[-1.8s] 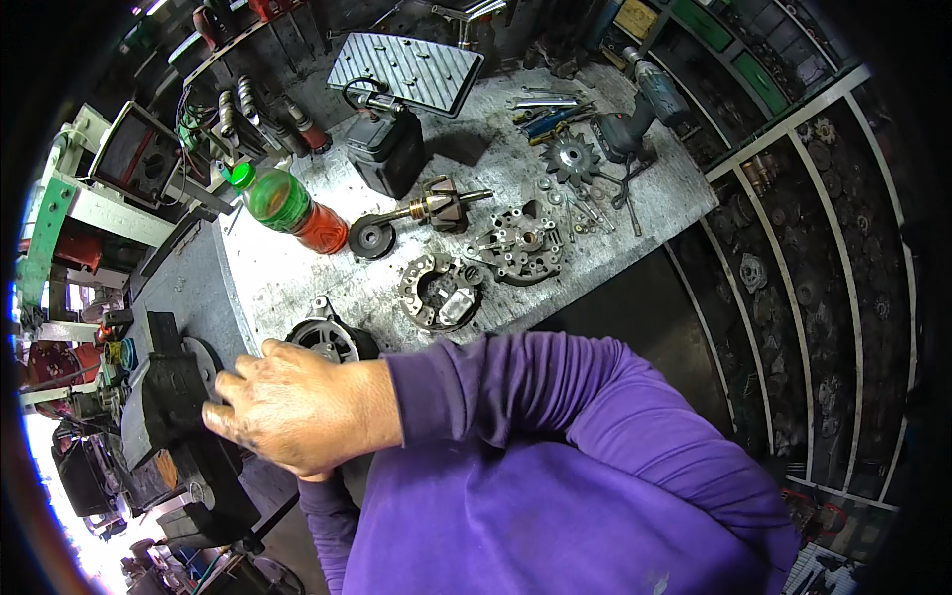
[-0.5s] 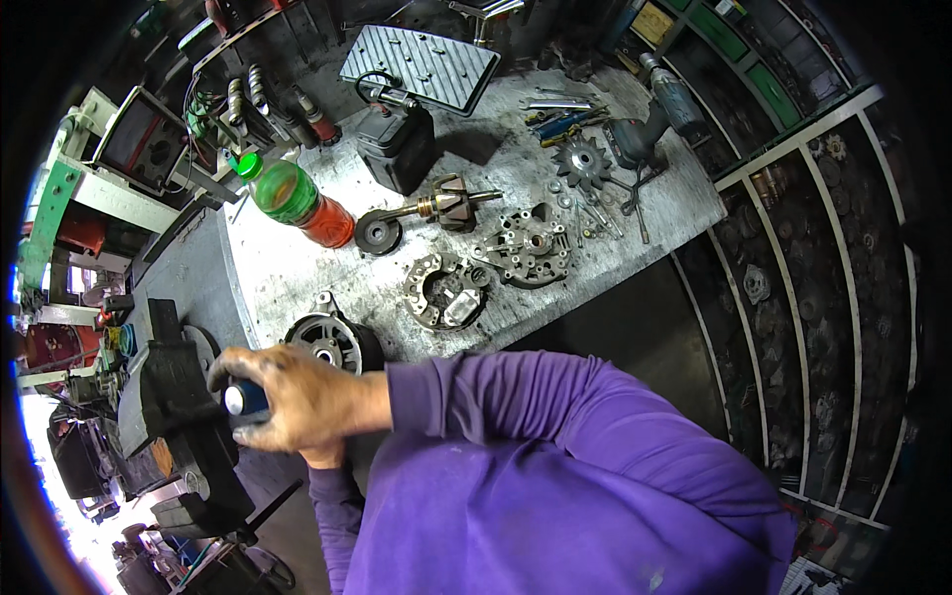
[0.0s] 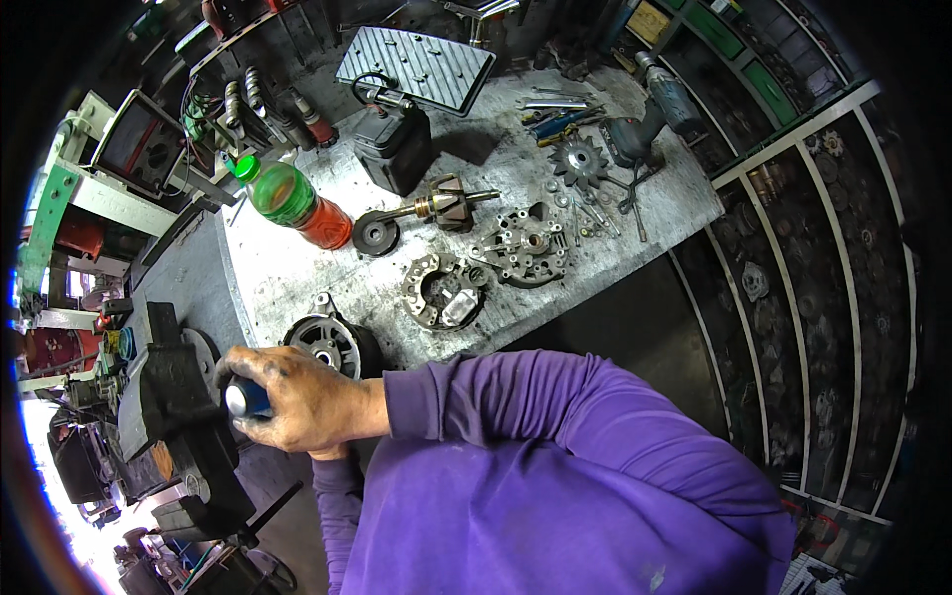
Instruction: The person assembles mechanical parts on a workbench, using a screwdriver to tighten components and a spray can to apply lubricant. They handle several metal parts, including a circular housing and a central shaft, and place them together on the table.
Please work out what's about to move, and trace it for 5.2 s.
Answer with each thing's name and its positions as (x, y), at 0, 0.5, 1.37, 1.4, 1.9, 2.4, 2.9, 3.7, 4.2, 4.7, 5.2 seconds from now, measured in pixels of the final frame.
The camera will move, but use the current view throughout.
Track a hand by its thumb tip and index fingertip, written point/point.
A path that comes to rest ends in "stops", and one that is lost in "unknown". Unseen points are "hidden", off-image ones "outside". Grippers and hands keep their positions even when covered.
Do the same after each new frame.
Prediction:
blue-handled screwdriver: (247, 399) (249, 395) (251, 408) (254, 410) (262, 409) (255, 407) (311, 346) (593, 327) (520, 297) (298, 357) (276, 351)
round alternator front housing with mounting ears: (323, 347) (324, 348) (323, 352) (324, 352) (326, 345) (322, 347) (320, 352) (315, 362) (324, 362) (360, 340) (361, 347)
left hand: (331, 392)/(306, 372) (331, 389)/(307, 370) (332, 391)/(311, 373) (332, 391)/(311, 373) (336, 389)/(315, 373) (333, 394)/(314, 379) (318, 395)/(298, 379) (574, 200)/(573, 192) (366, 382)/(344, 364) (352, 347)/(334, 337) (354, 348)/(339, 336)
right hand: (243, 423)/(228, 378) (247, 426)/(229, 377) (255, 436)/(236, 390) (255, 434)/(237, 388) (257, 433)/(236, 390) (257, 429)/(239, 384) (287, 384)/(267, 333) (570, 330)/(581, 327) (658, 284)/(510, 312) (281, 338)/(318, 356) (238, 331)/(278, 343)

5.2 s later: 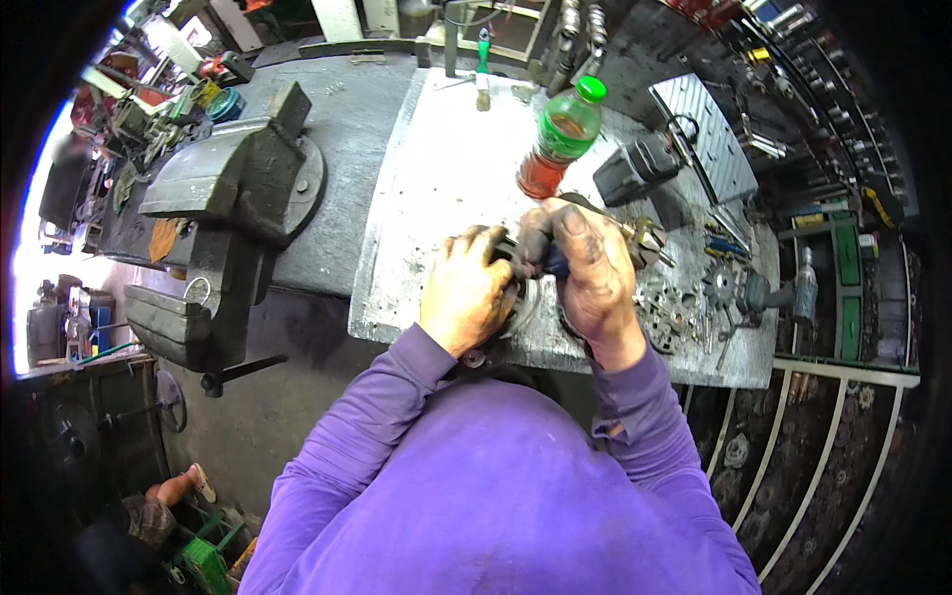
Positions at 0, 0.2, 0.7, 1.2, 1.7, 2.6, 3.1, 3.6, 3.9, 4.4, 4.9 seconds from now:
blue-handled screwdriver: (553, 262) (568, 288) (563, 279) (558, 269) (554, 258) (538, 237) (548, 233) (564, 272) (571, 261) (579, 247) (565, 261)
round alternator front housing with mounting ears: (491, 290) (514, 272) (503, 286) (503, 278) (488, 293) (481, 291) (475, 282) (488, 291) (487, 279) stops
left hand: (510, 291)/(505, 272) (510, 309)/(516, 290) (529, 317)/(530, 289) (526, 306)/(517, 286) (517, 296)/(510, 275) (499, 295)/(503, 278) (497, 290)/(499, 270) (508, 293)/(508, 280) (514, 296)/(504, 277) (524, 292)/(515, 271) (528, 295)/(525, 268)
right hand: (557, 217)/(532, 250) (558, 277)/(546, 276) (566, 321)/(572, 314) (587, 220)/(546, 224) (501, 265)/(499, 287) (498, 253)/(522, 228) (521, 198)/(514, 214) (538, 224)/(479, 256) (517, 283)/(540, 244) (531, 239)/(555, 197) (514, 252)/(539, 220)

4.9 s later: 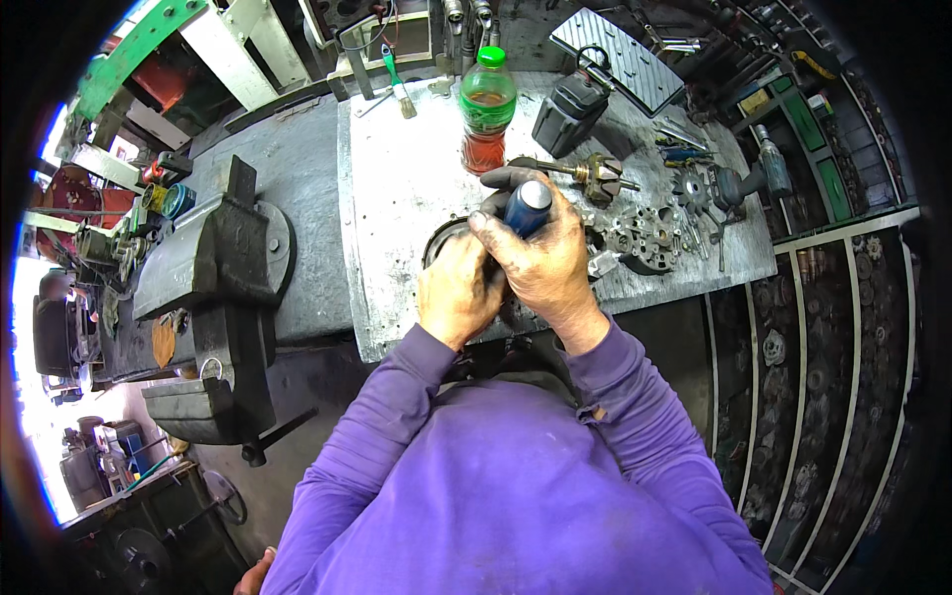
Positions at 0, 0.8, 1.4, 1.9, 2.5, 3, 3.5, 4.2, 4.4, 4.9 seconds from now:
blue-handled screwdriver: (524, 213) (499, 213) (523, 182) (688, 315) (683, 302) (683, 299) (698, 323) (722, 265) (660, 226) (578, 217)
left hand: (509, 263)/(497, 239) (483, 256)/(467, 224) (455, 280)/(446, 238) (467, 247)/(441, 261) (462, 268)/(442, 255) (456, 226)/(432, 222) (689, 229)/(683, 226) (439, 308)/(388, 302) (441, 306)/(409, 301) (462, 223)/(458, 192)
right hand: (474, 222)/(486, 187) (470, 232)/(476, 193) (510, 202)/(508, 171) (669, 315)/(667, 310) (670, 306)/(669, 304) (673, 303)/(671, 298) (686, 323)/(685, 320) (768, 265)/(697, 264) (729, 201)/(632, 224) (651, 177)/(567, 213)

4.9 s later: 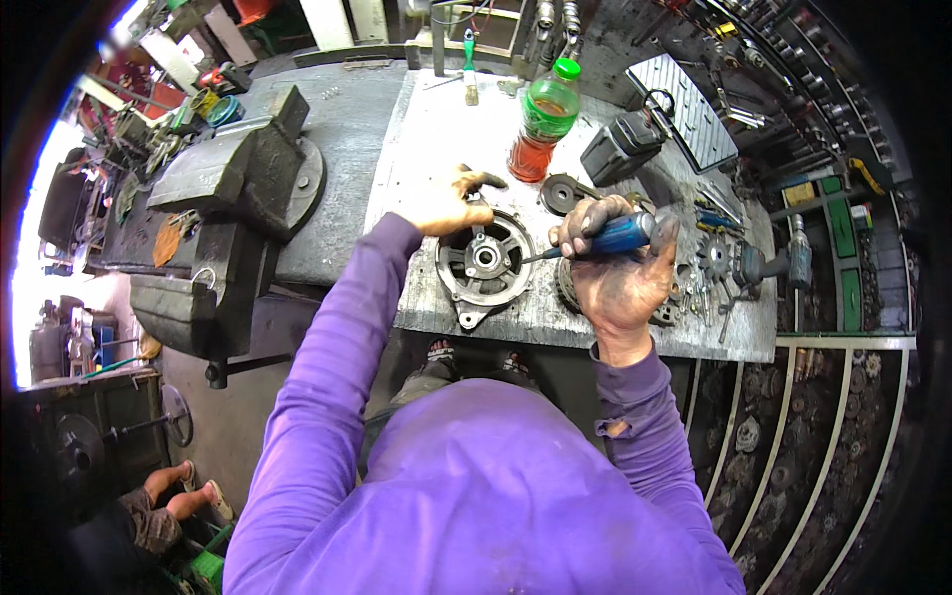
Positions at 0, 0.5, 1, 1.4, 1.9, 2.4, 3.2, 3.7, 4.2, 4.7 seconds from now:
blue-handled screwdriver: (604, 238) (575, 251) (544, 247) (548, 231) (580, 290) (565, 214) (543, 210) (548, 215) (539, 205) (541, 208)
left hand: (490, 216)/(495, 186) (509, 276)/(502, 255) (507, 271)/(504, 232) (513, 280)/(505, 261) (521, 296)/(517, 279) (518, 291)/(511, 263) (511, 260)/(499, 250) (511, 261)/(500, 229) (508, 265)/(498, 240) (515, 269)/(508, 234)
right hand: (683, 221)/(594, 231) (658, 239)/(561, 245) (557, 238)/(513, 258) (541, 228)/(532, 243) (551, 322)/(559, 299) (552, 249)/(528, 237) (517, 245)/(515, 162) (503, 228)/(512, 198) stops

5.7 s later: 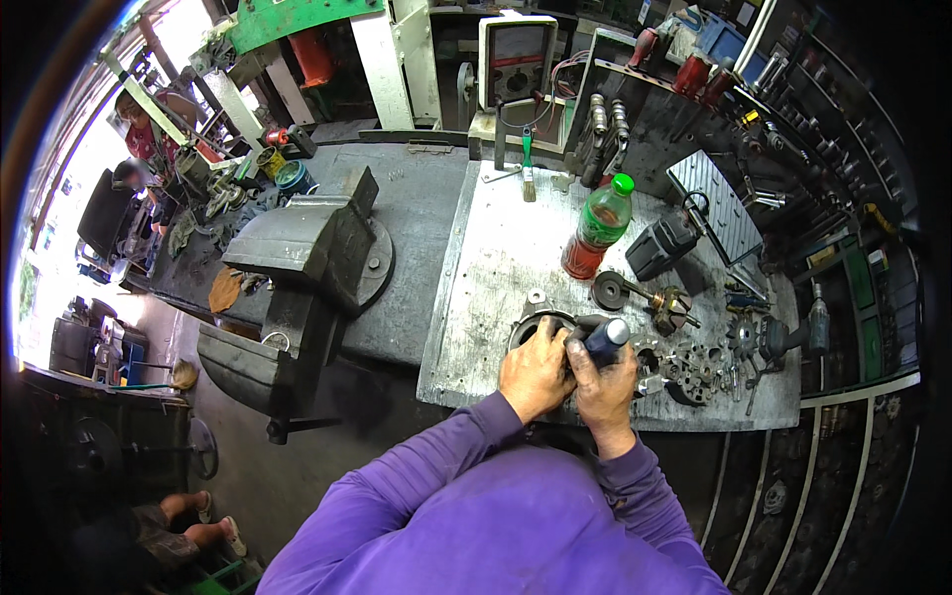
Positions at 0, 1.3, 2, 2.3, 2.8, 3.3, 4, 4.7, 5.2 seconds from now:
blue-handled screwdriver: (605, 341) (789, 347) (778, 393) (775, 389) stops
round alternator front housing with mounting ears: (543, 342) (530, 349) (547, 349) (547, 349) (547, 349) (534, 350) (641, 407) (543, 367) (551, 353)
small dark metal ring: hidden hidden hidden hidden hidden hidden hidden (750, 389) (738, 411)
left hand: (568, 364)/(568, 337) (543, 366)/(529, 341) (545, 344)/(528, 342) (707, 379)/(709, 360) (729, 374)/(735, 355) (530, 372)/(510, 343) (643, 420)/(646, 392) (526, 387)/(526, 353) (444, 352)/(447, 338)
right hand: (572, 342)/(582, 323) (759, 332)/(757, 316) (764, 394)/(771, 394) (757, 389)/(767, 390) (761, 389)/(768, 392) (777, 389)/(781, 401) (663, 414)/(662, 404) (740, 383)/(747, 378) (730, 409)/(741, 402)

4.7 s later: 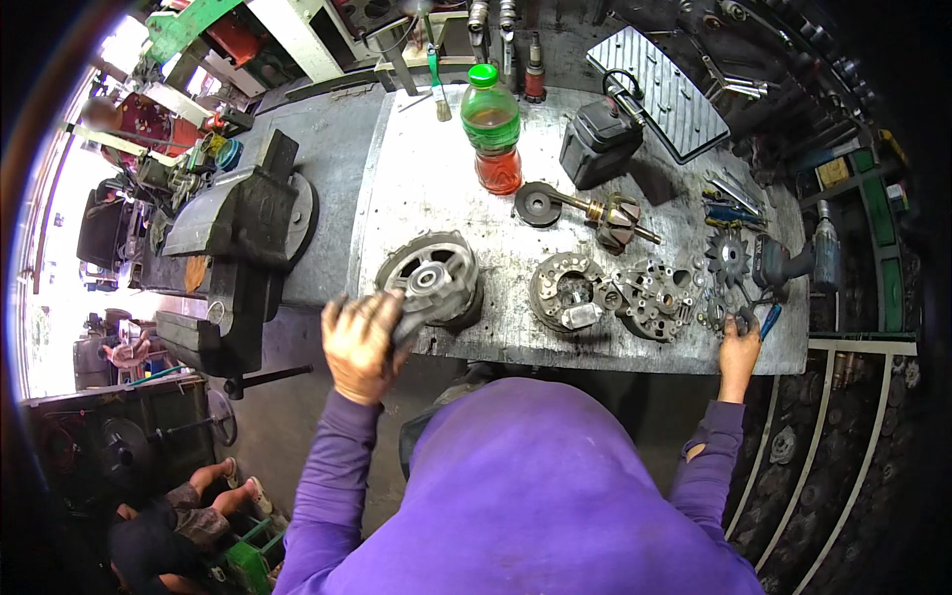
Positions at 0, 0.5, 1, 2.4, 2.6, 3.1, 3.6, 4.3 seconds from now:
round alternator front housing with mounting ears: (425, 302) (433, 286) (433, 286) (433, 286) (438, 282) stops
small dark metal ring: (742, 323) (724, 350) (729, 358) (500, 274) (738, 278) (766, 343) (669, 227) (545, 310)
left hand: (415, 325)/(398, 290) (357, 293)/(363, 278) (369, 294)/(379, 299) (403, 328)/(385, 315) (448, 326)/(398, 274) (438, 327)/(394, 258) (450, 331)/(398, 259) (470, 329)/(409, 260)
right hand: (730, 315)/(740, 310) (714, 347)/(729, 339) (719, 353)/(724, 351) (480, 293)/(483, 242) (720, 269)/(735, 258) (756, 330)/(768, 342) (654, 229)/(663, 219) (526, 322)/(535, 305)

